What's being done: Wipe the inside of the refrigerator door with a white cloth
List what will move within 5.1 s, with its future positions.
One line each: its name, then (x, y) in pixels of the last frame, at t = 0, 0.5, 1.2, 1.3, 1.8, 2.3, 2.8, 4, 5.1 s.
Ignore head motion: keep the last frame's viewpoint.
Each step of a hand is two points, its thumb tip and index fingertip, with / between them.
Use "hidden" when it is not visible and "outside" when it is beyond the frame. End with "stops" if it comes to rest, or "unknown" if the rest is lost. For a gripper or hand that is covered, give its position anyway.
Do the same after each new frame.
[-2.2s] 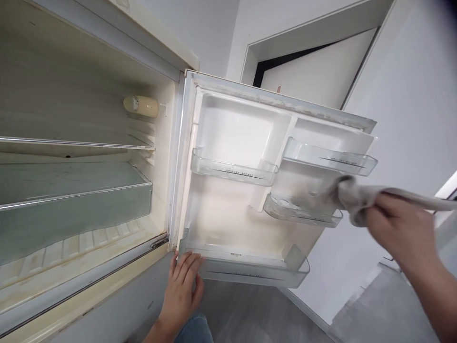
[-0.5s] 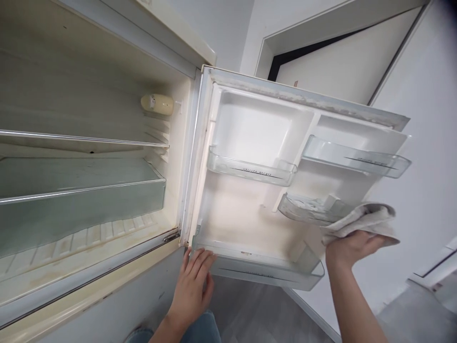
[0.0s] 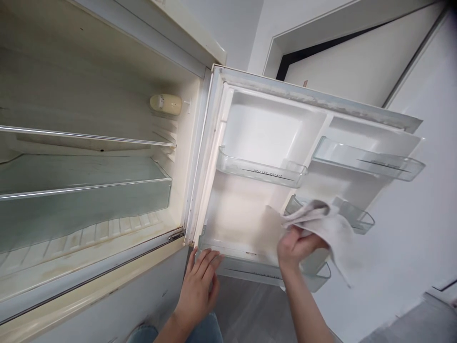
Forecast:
white cloth: (325, 227) (311, 236) (342, 239) (332, 235) (279, 218) (324, 233) (304, 227) (303, 228) (282, 228)
right hand: (297, 224)/(321, 216) (290, 219)/(285, 206) (349, 234)/(352, 224) unknown

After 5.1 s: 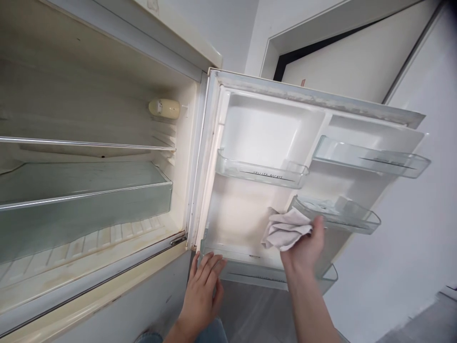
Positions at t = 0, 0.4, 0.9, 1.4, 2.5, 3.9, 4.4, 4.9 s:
white cloth: (286, 230) (284, 245) (236, 195) (233, 203) (239, 304) (235, 189) (224, 212) (235, 204)
left hand: (213, 279)/(225, 261) (213, 278)/(227, 260) (211, 280)/(226, 257) (212, 280)/(227, 256) (246, 307)/(241, 300) unknown
right hand: (320, 215)/(303, 212) (296, 238)/(288, 234) (217, 206)/(226, 196) (230, 206)/(229, 202) (244, 299)/(247, 313) (221, 200)/(222, 181) (218, 234)/(210, 216) (227, 220)/(224, 203)

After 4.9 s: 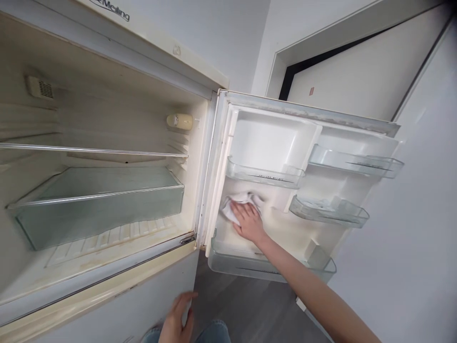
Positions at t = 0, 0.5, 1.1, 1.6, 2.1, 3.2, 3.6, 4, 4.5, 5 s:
white cloth: (241, 205) (262, 194) (261, 194) (230, 215) (259, 196) (243, 202) (238, 207) (227, 220) (256, 194) (272, 199)
left hand: (192, 295)/(198, 284) (216, 269)/(227, 250) stops
right hand: (233, 220)/(231, 204) (246, 207)/(252, 190) (247, 203)/(258, 187) (228, 235)/(219, 219) (244, 212)/(247, 194) (239, 216)/(239, 198) (235, 223)/(232, 204) (230, 237)/(218, 222) (258, 205)/(253, 188) unknown

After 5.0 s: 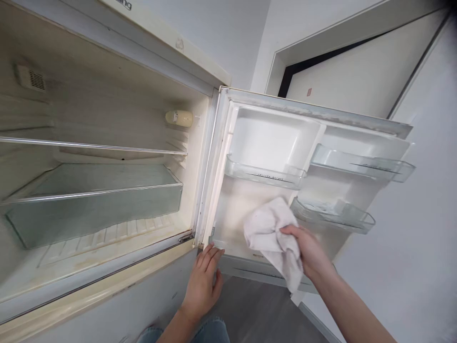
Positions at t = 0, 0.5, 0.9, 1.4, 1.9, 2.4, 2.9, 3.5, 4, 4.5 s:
white cloth: (273, 199) (294, 205) (259, 225) (243, 202) (245, 231) (263, 238) (278, 235) (291, 238) (304, 232) (294, 244)

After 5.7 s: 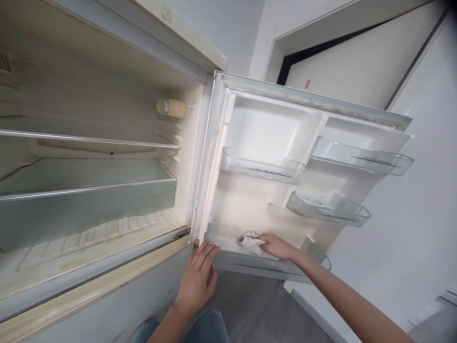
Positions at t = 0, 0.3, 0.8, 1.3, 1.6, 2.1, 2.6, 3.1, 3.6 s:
white cloth: (291, 239) (292, 239) (305, 234) (296, 238) (321, 237) (323, 235) (303, 252) (259, 254) hidden

